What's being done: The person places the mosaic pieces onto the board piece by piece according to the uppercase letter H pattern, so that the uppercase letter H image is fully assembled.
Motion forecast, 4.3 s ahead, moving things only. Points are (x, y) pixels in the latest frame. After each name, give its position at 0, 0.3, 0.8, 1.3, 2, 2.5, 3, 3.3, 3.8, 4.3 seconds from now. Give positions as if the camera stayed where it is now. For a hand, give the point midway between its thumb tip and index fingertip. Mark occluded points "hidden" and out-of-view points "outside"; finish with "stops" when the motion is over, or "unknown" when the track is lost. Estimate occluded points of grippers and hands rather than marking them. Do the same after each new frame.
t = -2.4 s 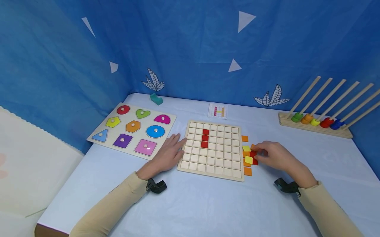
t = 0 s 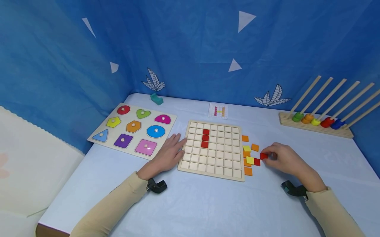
red square tile: (264, 156) (265, 155) (262, 153) (250, 149) (219, 146) (209, 147) (206, 148) (204, 150) stops
right hand: (264, 160) (264, 159) (261, 156) (248, 151) (217, 149) (207, 150) (203, 151) (202, 152) (206, 151) (234, 147)

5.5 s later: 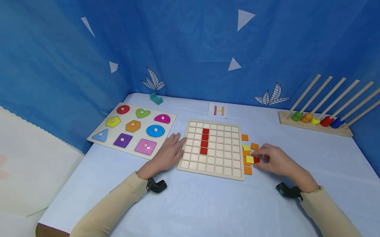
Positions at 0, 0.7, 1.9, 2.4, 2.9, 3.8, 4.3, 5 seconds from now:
red square tile: (256, 160) (259, 157) (255, 151) (231, 148) (213, 151) (202, 155) stops
right hand: (254, 162) (258, 160) (253, 155) (229, 152) (211, 154) (199, 159) (200, 159) (202, 161)

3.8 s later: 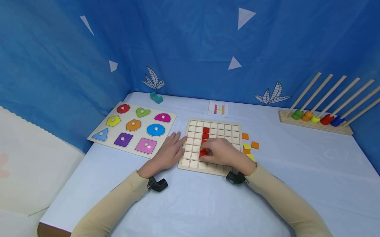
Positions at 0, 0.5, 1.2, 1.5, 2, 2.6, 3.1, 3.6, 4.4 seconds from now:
right hand: (200, 158) (201, 158) (203, 159) (203, 159) (204, 159) (213, 150) (236, 143) (247, 142) (247, 146)

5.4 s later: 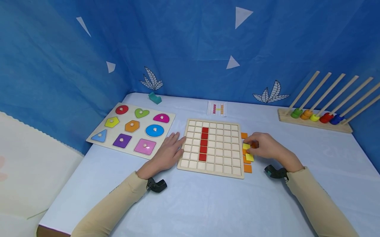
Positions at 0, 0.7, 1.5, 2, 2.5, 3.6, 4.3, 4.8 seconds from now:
yellow square tile: (246, 146) (247, 146) (242, 143) (227, 141) (215, 141) (211, 143) stops
right hand: (247, 148) (247, 148) (242, 145) (227, 143) (216, 143) (211, 145) (212, 144) (220, 143)

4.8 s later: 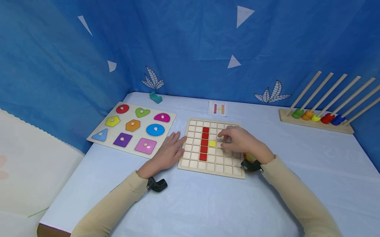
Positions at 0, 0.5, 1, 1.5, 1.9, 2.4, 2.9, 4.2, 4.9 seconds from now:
yellow square tile: (250, 157) (250, 157) (250, 157) (250, 157) (250, 157) (250, 157) (250, 157) (249, 151) (233, 145)
right hand: (220, 143) (239, 147) (247, 154) (248, 158) (247, 158) (249, 159) (249, 159) (249, 154) (233, 148)

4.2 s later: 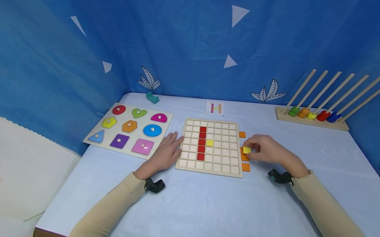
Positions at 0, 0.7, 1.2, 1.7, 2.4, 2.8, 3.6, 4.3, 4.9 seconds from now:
yellow square tile: (246, 150) (231, 144) (227, 145) (227, 145) (217, 143) stops
right hand: (246, 153) (230, 147) (224, 147) (226, 149) (216, 145) (216, 146) (223, 144) (247, 143) (252, 146)

